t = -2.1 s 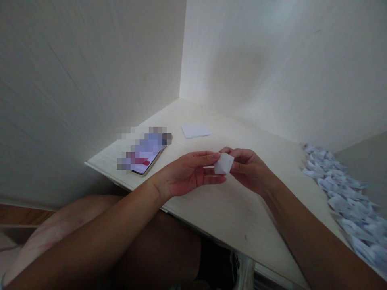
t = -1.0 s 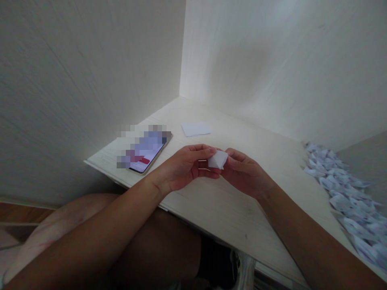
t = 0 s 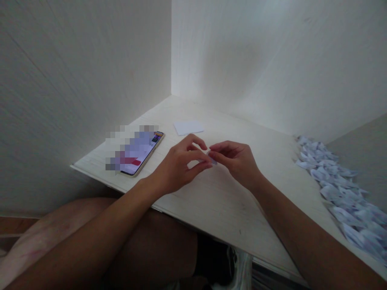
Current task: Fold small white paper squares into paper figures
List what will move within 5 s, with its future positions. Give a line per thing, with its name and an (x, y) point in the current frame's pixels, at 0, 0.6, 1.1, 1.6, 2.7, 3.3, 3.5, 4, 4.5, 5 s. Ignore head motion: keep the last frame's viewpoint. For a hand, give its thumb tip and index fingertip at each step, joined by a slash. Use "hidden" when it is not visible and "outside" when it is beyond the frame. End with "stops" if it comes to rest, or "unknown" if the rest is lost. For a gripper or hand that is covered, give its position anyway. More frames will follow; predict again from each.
small folded white paper: (210, 157) (206, 157) (204, 161) (208, 158) (203, 159) (203, 161) (203, 159) (207, 156) (204, 155) (204, 150)
left hand: (211, 164)/(211, 164) (210, 156)/(206, 156) (208, 156)/(206, 156) (207, 159)/(212, 159) (202, 158)/(205, 162) (201, 157)/(205, 161) (203, 155)/(205, 158) (205, 154)/(207, 156) (206, 150)/(202, 146) (205, 146)/(197, 143)
right hand: (208, 154)/(209, 149) (208, 161)/(209, 149) (203, 161)/(204, 159) (203, 160)/(201, 162) (201, 164)/(197, 165) (203, 163)/(201, 164) (201, 161)/(204, 159) (202, 158)/(201, 156) (201, 158)/(201, 160) (202, 155)/(204, 151)

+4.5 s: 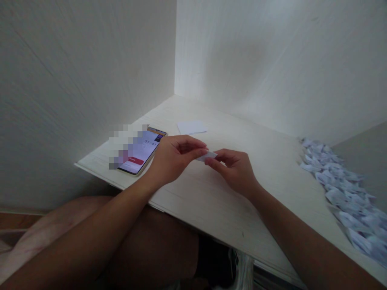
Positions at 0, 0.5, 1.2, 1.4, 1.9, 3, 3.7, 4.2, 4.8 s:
small folded white paper: (207, 156) (207, 151) (210, 149) (209, 151) (207, 151) (215, 155) (222, 166) (222, 167) (221, 155)
left hand: (210, 151)/(205, 147) (209, 147)/(200, 143) (210, 153)/(200, 149) (210, 152)/(201, 147) (205, 150)/(201, 147) (215, 146)/(211, 145) (221, 154)/(230, 138) (220, 153)/(232, 139) (233, 167)/(212, 122)
right hand: (204, 159)/(204, 161) (205, 156)/(207, 152) (209, 152)/(213, 143) (212, 150)/(213, 144) (211, 153)/(212, 148) (220, 153)/(214, 153) (225, 166)/(215, 166) (226, 169)/(219, 170) (220, 158)/(218, 160)

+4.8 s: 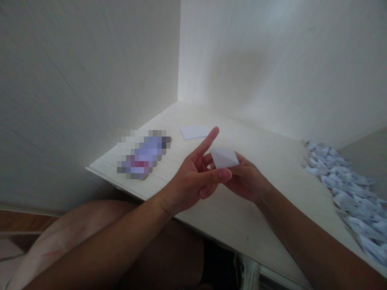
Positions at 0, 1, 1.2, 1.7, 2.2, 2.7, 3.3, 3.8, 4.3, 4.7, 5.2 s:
small folded white paper: (224, 159) (218, 149) (219, 151) (218, 151) (227, 149) (236, 164) (232, 161) (214, 157) (212, 158) stops
left hand: (235, 170)/(215, 127) (242, 144)/(230, 139) (239, 143)/(229, 141) (237, 144)/(228, 140) (222, 138)/(219, 145) (233, 158)/(231, 160) (231, 153)/(224, 157) (215, 153)/(214, 155) (213, 155)/(215, 156) (215, 155)/(214, 148) (217, 160)/(216, 152)
right hand: (223, 162)/(222, 163) (215, 155)/(217, 163) (215, 155)/(217, 161) (217, 154)/(215, 157) (230, 154)/(223, 155) (230, 161)/(234, 161) (224, 157)/(227, 152) (215, 156)/(216, 156) (212, 158)/(211, 160) stops

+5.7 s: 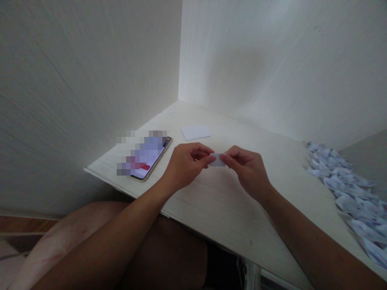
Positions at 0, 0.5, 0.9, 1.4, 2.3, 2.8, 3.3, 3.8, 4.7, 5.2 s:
small folded white paper: (217, 160) (215, 162) (215, 162) (215, 161) (216, 155) (215, 152) (220, 147) (219, 150) stops
left hand: (218, 158)/(214, 156) (214, 156)/(211, 160) (216, 158)/(212, 162) (214, 160)/(209, 169) (214, 157)/(212, 166) (216, 157)/(211, 164) (218, 151)/(213, 157) (216, 149)/(207, 149) (215, 165)/(214, 151) (216, 163)/(216, 149)
right hand: (218, 155)/(222, 162) (217, 158)/(220, 164) (217, 157)/(220, 163) (217, 157)/(220, 165) (220, 154)/(226, 165) (219, 156)/(224, 166) (221, 153)/(220, 161) (224, 151)/(230, 148) (214, 166)/(221, 155) (218, 163)/(223, 154)

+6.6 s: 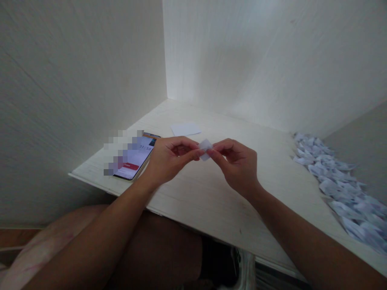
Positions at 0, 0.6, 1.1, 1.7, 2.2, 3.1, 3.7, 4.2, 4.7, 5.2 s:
left hand: (210, 152)/(201, 151) (211, 148)/(202, 144) (210, 151)/(202, 147) (205, 154)/(200, 146) (202, 155)/(196, 153) (200, 151)/(194, 150) (205, 159)/(203, 146) (207, 154)/(204, 143) (206, 151)/(205, 147) (208, 151)/(203, 147)
right hand: (206, 150)/(212, 152) (205, 149)/(210, 147) (202, 153)/(205, 148) (200, 154)/(208, 151) (201, 153)/(213, 153) (207, 150)/(212, 151) (202, 155)/(206, 148) stops

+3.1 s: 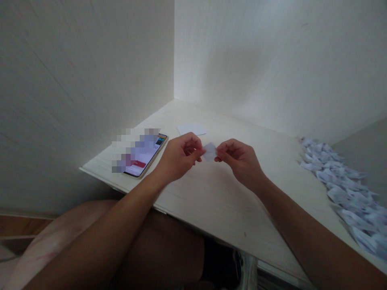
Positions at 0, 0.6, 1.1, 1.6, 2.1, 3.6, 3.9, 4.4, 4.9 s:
left hand: (207, 151)/(201, 150) (212, 160)/(210, 147) (214, 155)/(211, 144) (213, 153)/(212, 148) (215, 152)/(210, 148) (212, 150)/(208, 147) (211, 146)/(208, 144) (218, 149)/(209, 146) (217, 149)/(211, 146)
right hand: (214, 151)/(219, 152) (210, 156)/(214, 149) (211, 154)/(213, 148) (214, 151)/(212, 150) (212, 149)/(213, 149) (216, 151)/(218, 147) (216, 150)/(219, 146) (213, 152)/(217, 150) (213, 151)/(221, 150)

